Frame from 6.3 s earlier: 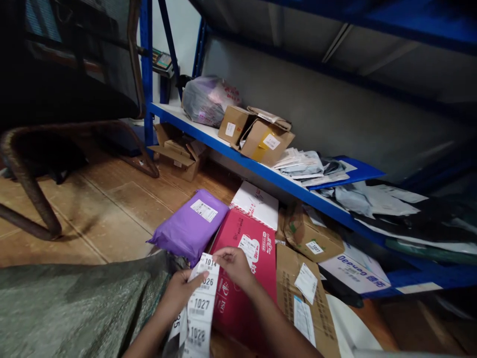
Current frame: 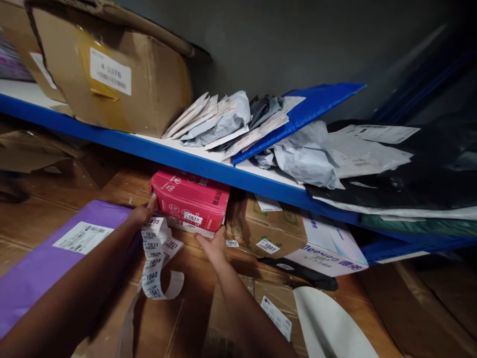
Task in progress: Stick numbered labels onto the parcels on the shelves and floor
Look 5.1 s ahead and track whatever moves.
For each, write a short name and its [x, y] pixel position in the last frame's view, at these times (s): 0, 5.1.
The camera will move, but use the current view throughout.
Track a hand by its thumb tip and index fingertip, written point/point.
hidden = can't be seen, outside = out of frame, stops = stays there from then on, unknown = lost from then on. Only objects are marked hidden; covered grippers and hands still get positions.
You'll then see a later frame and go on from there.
red printed box: [190, 199] [97, 199]

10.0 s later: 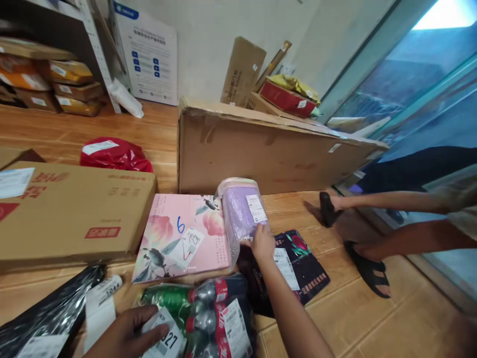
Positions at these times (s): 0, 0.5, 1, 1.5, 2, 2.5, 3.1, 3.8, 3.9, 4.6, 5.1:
strip of numbered labels: [164, 336] [170, 343] [164, 350] outside outside [59, 332] [83, 311] [91, 310] [94, 308] [86, 298] [103, 263]
number label 1028: hidden [170, 350] [167, 345] [157, 355] outside [82, 297] [101, 274] [146, 229] hidden hidden hidden
number label 1029: hidden hidden hidden hidden outside [71, 320] [93, 296] [99, 279] [100, 277] [105, 263] [97, 211]
left hand: [170, 326]/[161, 340] [176, 310]/[169, 338] [175, 306]/[179, 313] [171, 319]/[155, 337] outside [68, 304]/[84, 305] [83, 284]/[98, 293] [133, 256]/[133, 257] [135, 258]/[135, 256] [93, 264]/[100, 270] [85, 208]/[89, 217]
right hand: [244, 240]/[254, 228] [182, 319]/[182, 302] [178, 308]/[186, 300] [168, 319]/[176, 321] [189, 275]/[189, 271] [68, 313]/[89, 305] [104, 264]/[118, 265] [142, 231]/[154, 224] [142, 235]/[149, 229] [143, 227]/[147, 225] [144, 228]/[148, 229]

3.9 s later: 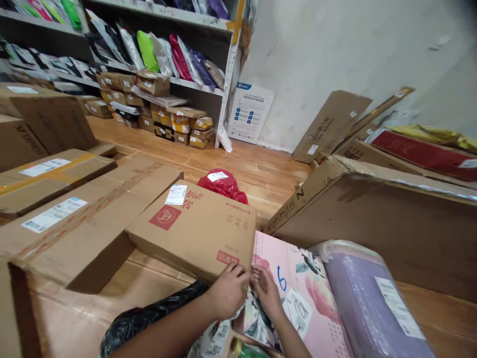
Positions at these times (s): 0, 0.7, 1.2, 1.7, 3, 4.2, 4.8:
strip of numbered labels: [214, 339] [223, 329] [219, 288] [221, 267] [221, 256] [220, 317] outside
number label 1028: hidden hidden hidden [241, 215] [222, 186] stops
number label 1029: [238, 313] [234, 295] [219, 231] [220, 233] [221, 234] [228, 265] [255, 275]
left hand: [248, 299]/[244, 295] [228, 292]/[227, 299] [215, 227]/[211, 234] [215, 230]/[214, 237] [214, 231]/[216, 236] [227, 263]/[220, 274] outside
right hand: [252, 274]/[253, 268] [253, 265]/[253, 263] [251, 265]/[252, 267] [240, 215]/[248, 219] [219, 195]/[221, 190] [233, 263]/[233, 262] [261, 273]/[262, 269]

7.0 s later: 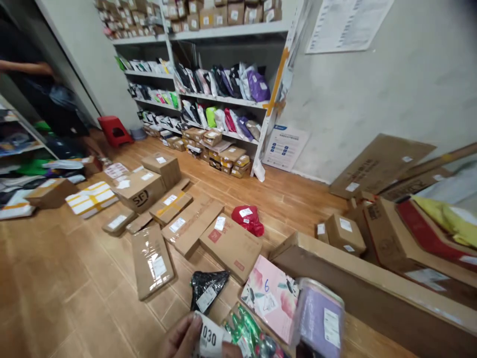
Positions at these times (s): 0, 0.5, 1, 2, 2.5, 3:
strip of numbered labels: [210, 339] [142, 265] [110, 229] [141, 242] [138, 243] [135, 244]

